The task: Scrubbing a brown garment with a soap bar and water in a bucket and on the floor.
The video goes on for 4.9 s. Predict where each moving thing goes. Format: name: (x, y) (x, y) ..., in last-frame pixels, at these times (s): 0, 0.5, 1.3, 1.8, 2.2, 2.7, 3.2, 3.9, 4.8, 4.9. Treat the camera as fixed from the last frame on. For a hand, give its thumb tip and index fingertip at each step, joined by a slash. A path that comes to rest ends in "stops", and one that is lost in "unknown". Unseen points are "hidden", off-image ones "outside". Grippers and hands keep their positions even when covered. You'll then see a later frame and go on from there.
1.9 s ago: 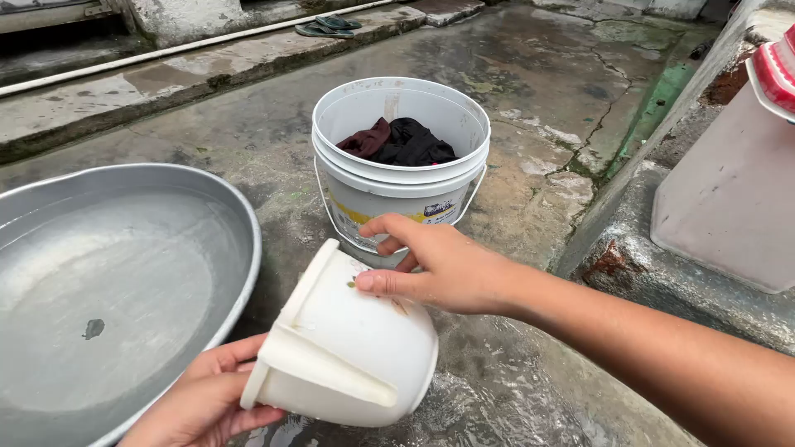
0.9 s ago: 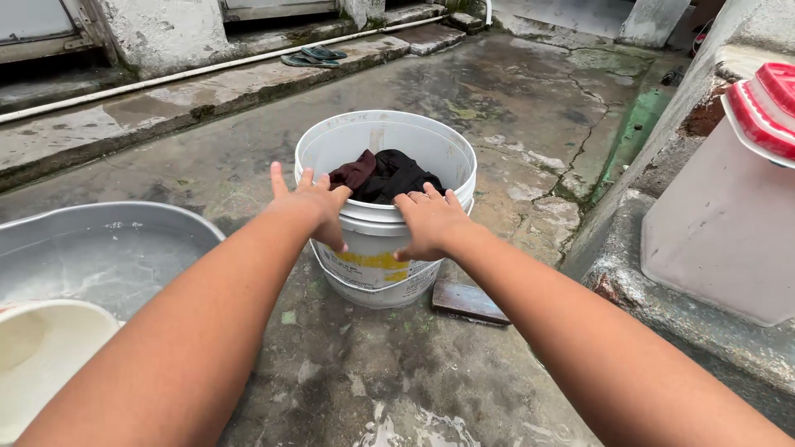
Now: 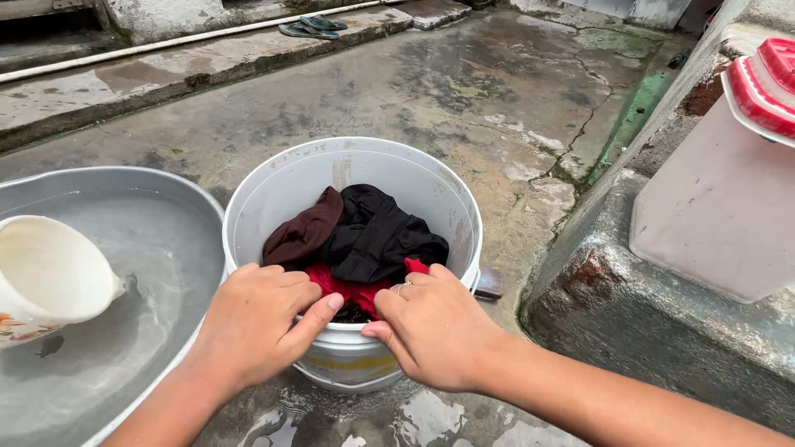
white plastic bucket: (353, 258) (355, 360) (362, 333) stops
brown garment with white flower print: (304, 228) (304, 228) (307, 318) hidden hidden hidden hidden (311, 347) (339, 328) (336, 323)
red garment: (354, 291) (354, 291) (354, 291) (354, 291) (354, 291) (325, 323) (318, 325) hidden (321, 347) (321, 345)
pink and white floral garment: hidden hidden (336, 278) (336, 278) (336, 278) (336, 278) (336, 278) (388, 320) (395, 282) (393, 273)
left hand: (335, 302)/(313, 312) (311, 402)/(287, 343) (293, 406)/(290, 342) (307, 377)/(306, 336) (295, 389)/(296, 351) (296, 395)/(302, 352) (299, 378)/(297, 356) (278, 376)/(272, 325) (293, 374)/(285, 331) (296, 371)/(290, 331)
right hand: (370, 327)/(402, 322) (302, 393)/(324, 354) (312, 374)/(341, 356) outside/(301, 445) (322, 392)/(333, 382) (313, 310)/(344, 308) (298, 320)/(318, 315) outside/(302, 431) (293, 304)/(338, 305) (291, 309)/(320, 300)

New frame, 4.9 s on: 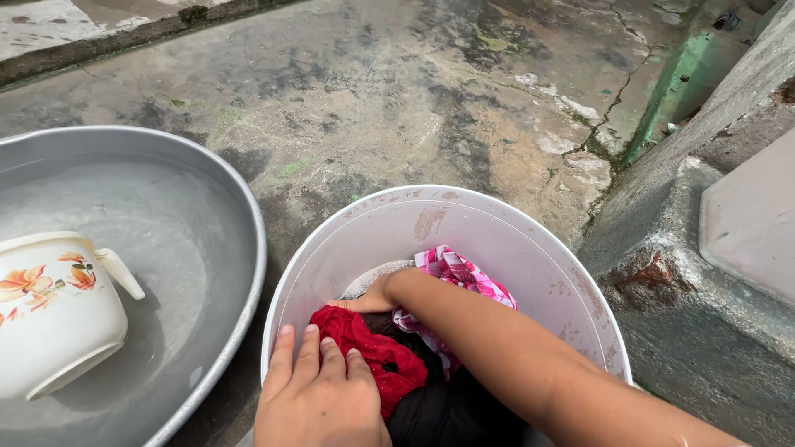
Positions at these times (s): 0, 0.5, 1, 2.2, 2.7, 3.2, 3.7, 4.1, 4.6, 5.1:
brown garment with white flower print: (379, 323) (396, 396) hidden (369, 352) (375, 353) (377, 406) (352, 316) (357, 329) (341, 338) (376, 374)
black garment: (453, 412) (453, 412) (416, 341) (442, 385) (440, 356) (448, 430) (407, 381) (424, 373) (416, 320) (454, 405)
red garment: (373, 354) (374, 379) stops
pink and white floral garment: (460, 283) (477, 337) (478, 317) stops
left hand: (361, 395)/(346, 345) (354, 384)/(338, 334) (363, 390)/(341, 333) (351, 381)/(328, 314) (345, 393)/(331, 320) (339, 384)/(329, 323) (336, 376)/(330, 322) (330, 393)/(333, 328) (353, 383)/(342, 355) (325, 390)/(329, 328)
right hand: (329, 305)/(350, 288) (368, 344)/(397, 348) outside/(384, 433) (370, 336)/(400, 326) (353, 445)/outside (329, 308)/(346, 296) (362, 292)/(388, 302) outside (365, 428)/(369, 416) (341, 299)/(365, 290)

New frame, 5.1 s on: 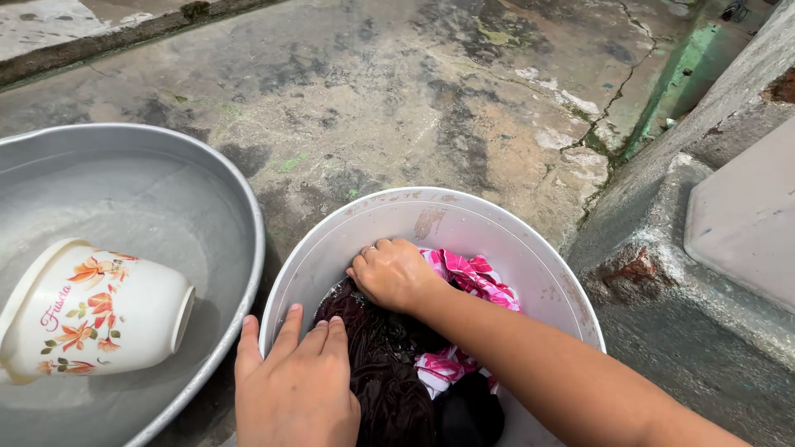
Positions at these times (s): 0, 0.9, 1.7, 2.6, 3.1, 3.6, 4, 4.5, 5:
brown garment with white flower print: (379, 366) (389, 417) (338, 315) (360, 312) (361, 330) (335, 311) (335, 306) (357, 318) (407, 396)
black garment: (453, 397) (457, 368) (429, 318) (420, 404) outside (406, 378) (423, 380) (432, 414) outside
red garment: hidden (366, 372) (366, 372) (366, 372) (366, 372) hidden hidden hidden (376, 340)
pink and white floral garment: (470, 298) (470, 298) (470, 298) (470, 298) (470, 298) (470, 298) (470, 298) (470, 298) (493, 353)
left hand: (325, 382)/(330, 321) (329, 391)/(320, 329) (324, 384)/(333, 323) (326, 379)/(324, 317) (321, 379)/(329, 323) (321, 374)/(336, 317) (316, 368)/(330, 310) (319, 372)/(327, 315) (323, 379)/(327, 316)
right hand: (344, 293)/(368, 284) outside (323, 363)/(340, 352) (355, 335)/(371, 340) (343, 414)/(358, 408) (342, 303)/(365, 310) (347, 286)/(364, 296) (349, 336)/(391, 322) outside/(438, 432)

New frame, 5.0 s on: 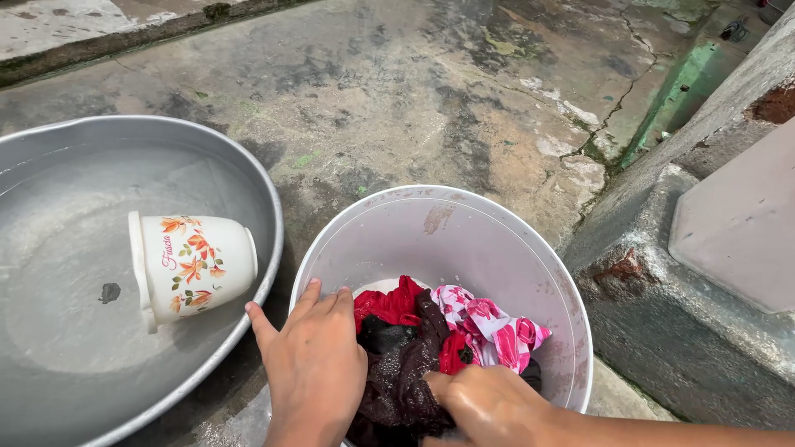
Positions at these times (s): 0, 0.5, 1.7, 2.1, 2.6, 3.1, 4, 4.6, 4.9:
brown garment with white flower print: (410, 366) (386, 279) (379, 372) (366, 340) (354, 309) hidden hidden (363, 335) (363, 335)
black garment: (397, 428) (399, 379) (370, 431) (383, 394) (392, 395) (400, 395) (397, 409) (427, 417) (427, 417)
red garment: (391, 307) (431, 264) (414, 335) (435, 295) (406, 308) (432, 286) (416, 300) (390, 329) (402, 326)
pink and white floral garment: (491, 329) (460, 300) (492, 360) (488, 332) (475, 325) (475, 333) stops
left hand: (337, 344)/(343, 290) (331, 346)/(346, 295) (329, 339)/(352, 307) (336, 355)/(356, 318) (338, 341)/(351, 310) (335, 343)/(357, 317) (342, 332)/(358, 316) (334, 341)/(357, 328) (337, 333)/(358, 323)
right hand: (435, 443)/(436, 399) (344, 341)/(355, 327) (413, 437)/(428, 420) (342, 352)/(348, 343) (354, 431)/(337, 357) (345, 334)/(358, 330) (325, 378)/(321, 367) (372, 300)/(395, 278) (375, 307)/(396, 290)

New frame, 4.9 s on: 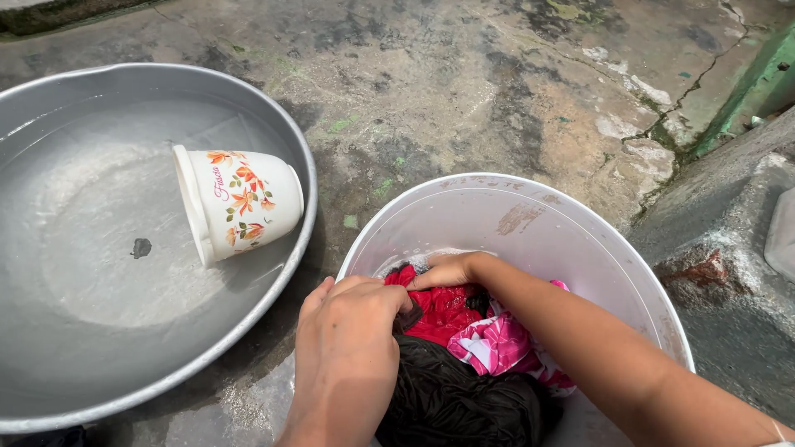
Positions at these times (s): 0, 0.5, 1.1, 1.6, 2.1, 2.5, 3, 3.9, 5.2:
brown garment with white flower print: (407, 318) (451, 314) (433, 299) (459, 260) (436, 261) (447, 272) (399, 276) (499, 282) (678, 195)
red garment: (437, 310) (457, 411) (470, 335) (431, 335) (462, 340) stops
left hand: (385, 319)/(407, 310) (395, 324)/(398, 324) (390, 319)/(401, 313) (384, 318)/(407, 301) (382, 312)/(405, 291) (384, 323)/(404, 309) (387, 318)/(407, 301) (454, 330)/(442, 251) (675, 178)/(581, 250)
right hand: (411, 289)/(431, 272) (408, 362)/(428, 348) (381, 393)/(410, 370) (380, 309)/(400, 295) (389, 299)/(422, 298) (405, 304)/(418, 285) (393, 288)/(425, 276) (552, 278)/(557, 271) (704, 230)/(749, 134)

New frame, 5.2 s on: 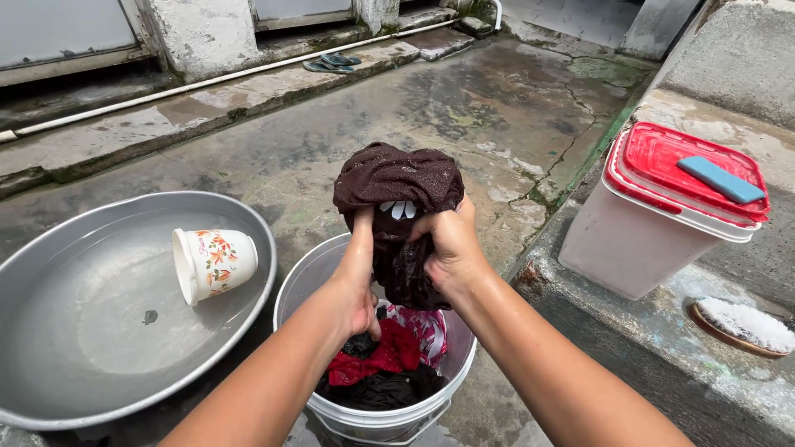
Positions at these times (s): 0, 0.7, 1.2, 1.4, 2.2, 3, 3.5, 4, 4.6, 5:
white plastic bucket: (375, 341) (375, 341) (375, 341) (375, 341) (375, 341) (380, 291) (376, 243) (370, 219) (378, 222) (378, 222)
brown garment with white flower print: (400, 211) (395, 244) (411, 238) (402, 238) (443, 261) (484, 240) (478, 235) (435, 279) (426, 334) (460, 334)
left hand: (368, 200)/(387, 250) (367, 208)/(375, 206) (411, 193)/(405, 196) (372, 189)/(388, 201) (399, 280)/(393, 290) (459, 352)/(463, 311) (420, 287)/(419, 286) (357, 260)/(374, 237) (403, 376)/(401, 344) (388, 313)/(382, 310)
right hand: (410, 223)/(415, 183) (430, 182)/(382, 202) (422, 202)/(401, 209) (425, 201)/(411, 208) (430, 245)/(450, 229) (477, 224)/(496, 210) (467, 223)/(482, 202) (430, 280)/(439, 258) (502, 349)/(494, 319) (572, 352)/(583, 356)

